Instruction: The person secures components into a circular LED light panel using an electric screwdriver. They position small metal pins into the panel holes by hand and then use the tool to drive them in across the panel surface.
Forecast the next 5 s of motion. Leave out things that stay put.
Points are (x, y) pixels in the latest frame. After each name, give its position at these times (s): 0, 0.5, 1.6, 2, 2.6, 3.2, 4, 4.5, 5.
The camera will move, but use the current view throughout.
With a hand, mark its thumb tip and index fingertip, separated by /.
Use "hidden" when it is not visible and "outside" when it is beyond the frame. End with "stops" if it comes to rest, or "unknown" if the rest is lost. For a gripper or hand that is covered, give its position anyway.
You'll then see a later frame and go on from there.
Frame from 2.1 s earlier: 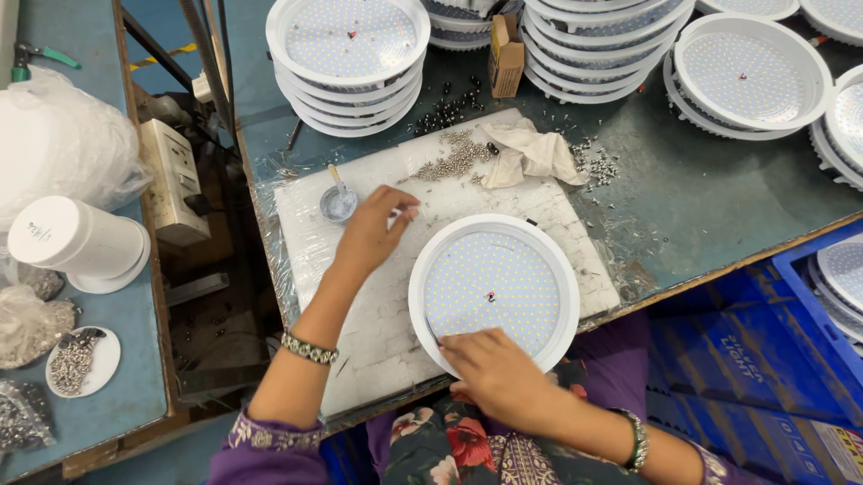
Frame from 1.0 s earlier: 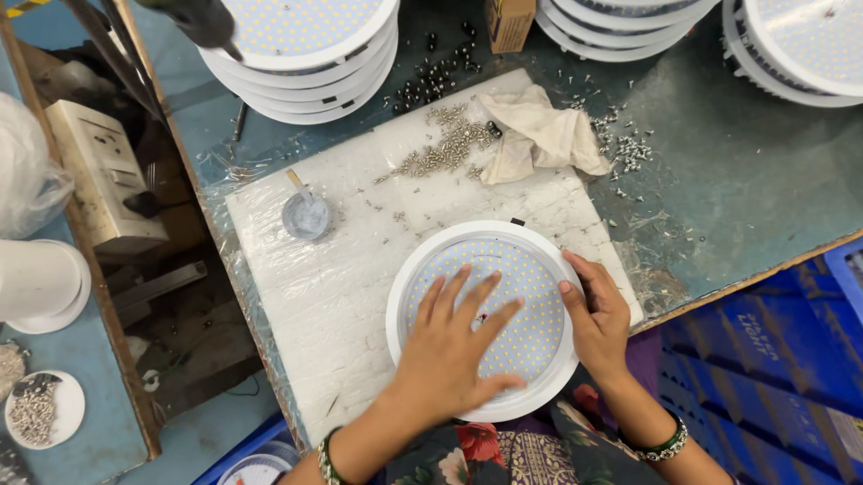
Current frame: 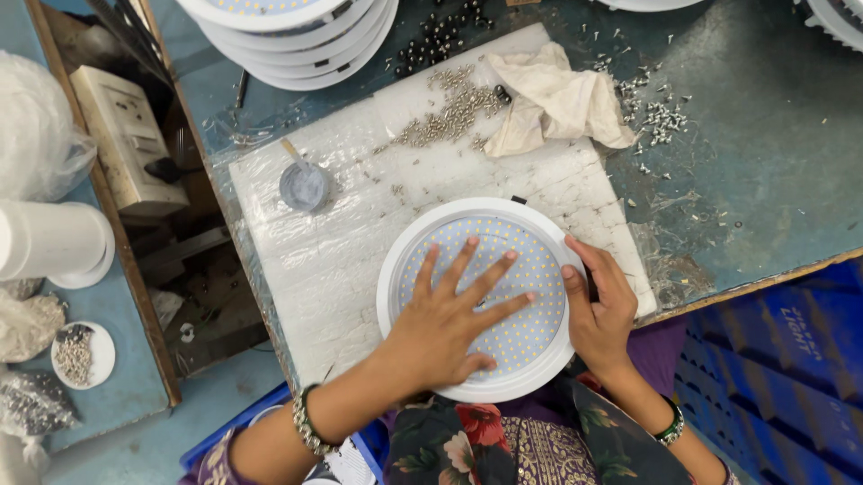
left hand: (490, 372)/(532, 297) (488, 371)/(521, 297) (460, 241)/(454, 226) (471, 241)/(444, 230) (464, 246)/(446, 231) (471, 249)/(444, 236) (455, 238)/(452, 231) (508, 331)/(496, 250) (480, 362)/(517, 292)
right hand: (561, 261)/(568, 233) (550, 255)/(555, 228) (516, 358)/(508, 320) (529, 356)/(518, 329) (531, 355)/(525, 325) (535, 358)/(528, 335) (583, 311)/(549, 293) (573, 340)/(542, 284) (576, 337)/(543, 284)

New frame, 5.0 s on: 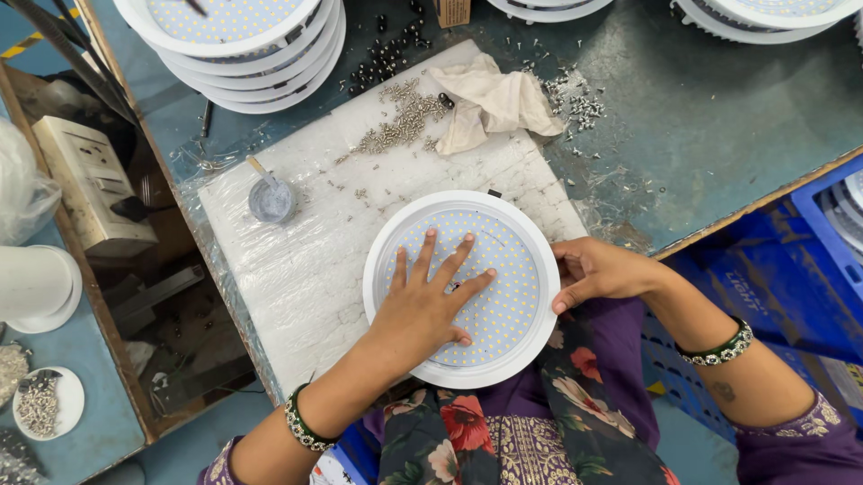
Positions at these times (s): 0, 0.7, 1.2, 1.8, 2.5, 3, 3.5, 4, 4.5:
green electric screwdriver: (171, 0) (171, 0) (171, 0) (171, 0) (171, 0) (171, 0) (171, 0) (171, 0) outside
left hand: (465, 347)/(493, 275) (464, 346)/(493, 273) (472, 350)/(493, 273) (401, 308)/(401, 279) (387, 309)/(405, 285) (388, 306)/(406, 280) (386, 311)/(404, 284) (365, 233)/(359, 231) (412, 258)/(414, 249)
right hand: (550, 311)/(517, 269) (552, 309)/(519, 269) (544, 299)/(515, 258) (519, 383)/(498, 306) (529, 366)/(500, 300) (534, 365)/(502, 302) (532, 366)/(503, 304) (480, 267)/(466, 175) outside

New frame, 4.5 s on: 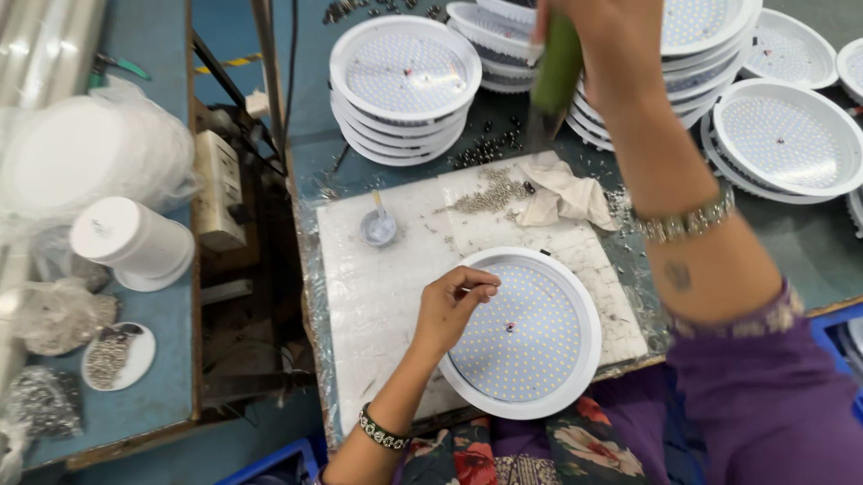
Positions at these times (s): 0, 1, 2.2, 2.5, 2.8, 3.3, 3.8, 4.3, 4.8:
green electric screwdriver: (557, 65) (728, 246) (673, 277) (664, 275) (667, 280) (673, 283) (674, 261) (666, 248) (664, 234)
small metal screw: (495, 287) (566, 321) hidden hidden hidden hidden hidden hidden hidden
left hand: (490, 288)/(493, 281) (563, 320)/(559, 291) (571, 307)/(582, 275) (566, 345)/(565, 308) (565, 344)/(564, 307) (566, 346)/(564, 310) (563, 348)/(565, 314) (457, 249)/(460, 244) (464, 269)/(463, 265)
right hand: outside (637, 276)/(645, 252) (602, 275)/(614, 258) (597, 276)/(612, 257) (595, 276)/(613, 255) (595, 276)/(613, 256) (599, 270)/(615, 256) (588, 278)/(598, 267) (580, 271)/(590, 257)

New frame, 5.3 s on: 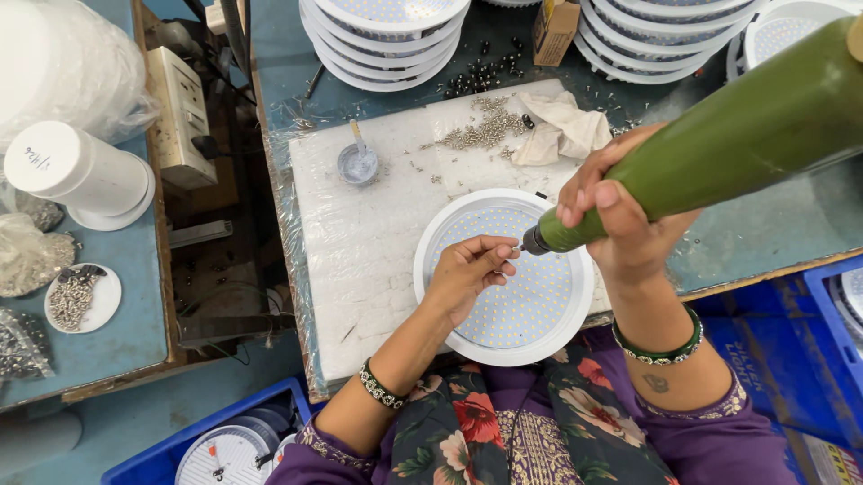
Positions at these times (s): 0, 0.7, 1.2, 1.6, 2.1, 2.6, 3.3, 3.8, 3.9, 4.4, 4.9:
green electric screwdriver: (708, 148) (702, 168) (671, 196) (649, 207) (640, 209) (628, 209) (681, 172) (687, 143) (682, 142) (647, 170) (589, 184)
small metal screw: (516, 249) (525, 255) (528, 253) hidden hidden hidden (530, 267) stops
left hand: (504, 248)/(513, 245) (515, 255)/(525, 252) (524, 260)/(526, 235) (524, 259)/(529, 226) (526, 259)/(528, 226) (523, 258)/(526, 229) (460, 178)/(465, 178) (510, 252)/(507, 230) (513, 255)/(506, 224) (506, 249)/(499, 212) (495, 246)/(497, 210)
right hand: (601, 185)/(613, 166) (596, 201)/(608, 180) (573, 211)/(590, 189) (563, 217)/(580, 196) (557, 220)/(575, 203) (547, 214)/(565, 195) (589, 197)/(599, 191) (577, 183)/(586, 172) (573, 183)/(581, 171) (546, 200)/(565, 178) (510, 193)/(525, 178)

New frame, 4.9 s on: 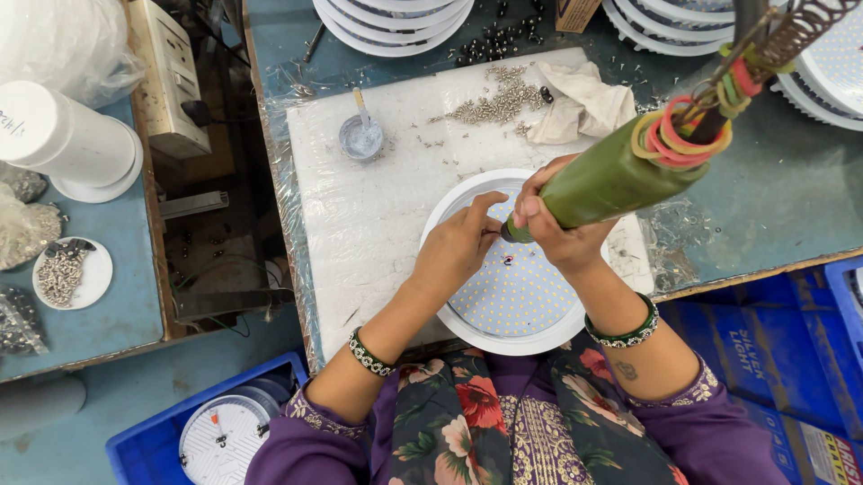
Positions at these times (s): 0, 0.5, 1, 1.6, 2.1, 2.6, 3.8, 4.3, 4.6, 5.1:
green electric screwdriver: (607, 178) (590, 167) (594, 161) (653, 129) (664, 110) (682, 123) (586, 135) (589, 122) (589, 115) (571, 106)
small metal screw: hidden hidden hidden hidden (486, 210) (514, 227) hidden hidden hidden hidden
left hand: (497, 235)/(501, 197) (497, 232)/(499, 196) (497, 230)/(497, 196) (446, 167)/(444, 159) (484, 215)/(484, 204) (510, 235)/(510, 223) (492, 229)/(497, 209) (479, 215)/(479, 188) (478, 210)/(480, 188) (471, 205)/(462, 189)
right hand: (521, 184)/(537, 168) (502, 179)/(520, 163) (508, 180)/(523, 171) (553, 161)/(562, 160) (554, 150)/(565, 144) (571, 153)/(582, 142) (509, 156)/(527, 140) (510, 151)/(525, 141) (512, 143)/(524, 138) (496, 139)/(512, 123)

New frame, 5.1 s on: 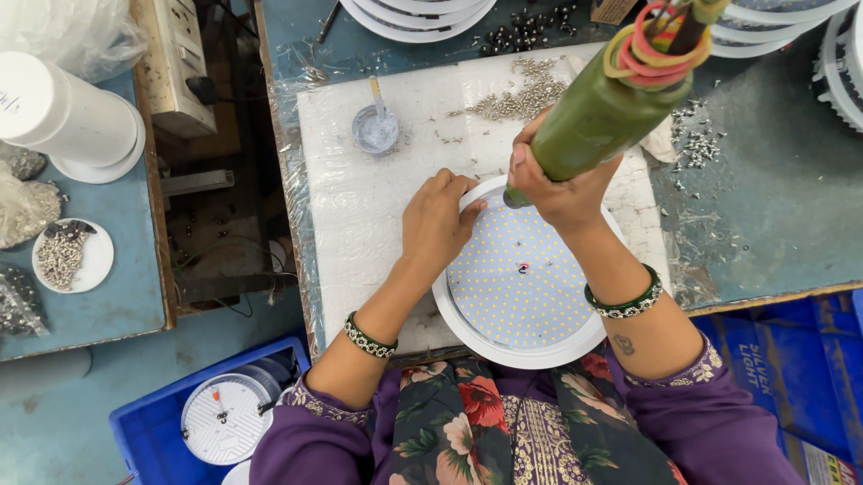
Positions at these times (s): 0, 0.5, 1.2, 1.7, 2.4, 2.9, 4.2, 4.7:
green electric screwdriver: (600, 115) (606, 107) (580, 95) (581, 93) (578, 97) (564, 99) (755, 164) (774, 218)
left hand: (482, 206)/(474, 190) (484, 206)/(474, 191) (490, 207)/(472, 191) (491, 209)/(473, 189) (492, 208)/(474, 192) (494, 208)/(472, 195) (498, 206)/(503, 199) (543, 279)/(538, 270)
right hand: (516, 144)/(534, 129) (519, 140)/(537, 125) (502, 137)/(515, 124) (503, 136)/(515, 123) (500, 140)/(515, 126) (488, 139)/(502, 121) (643, 181)/(655, 183) (634, 243)/(657, 220)

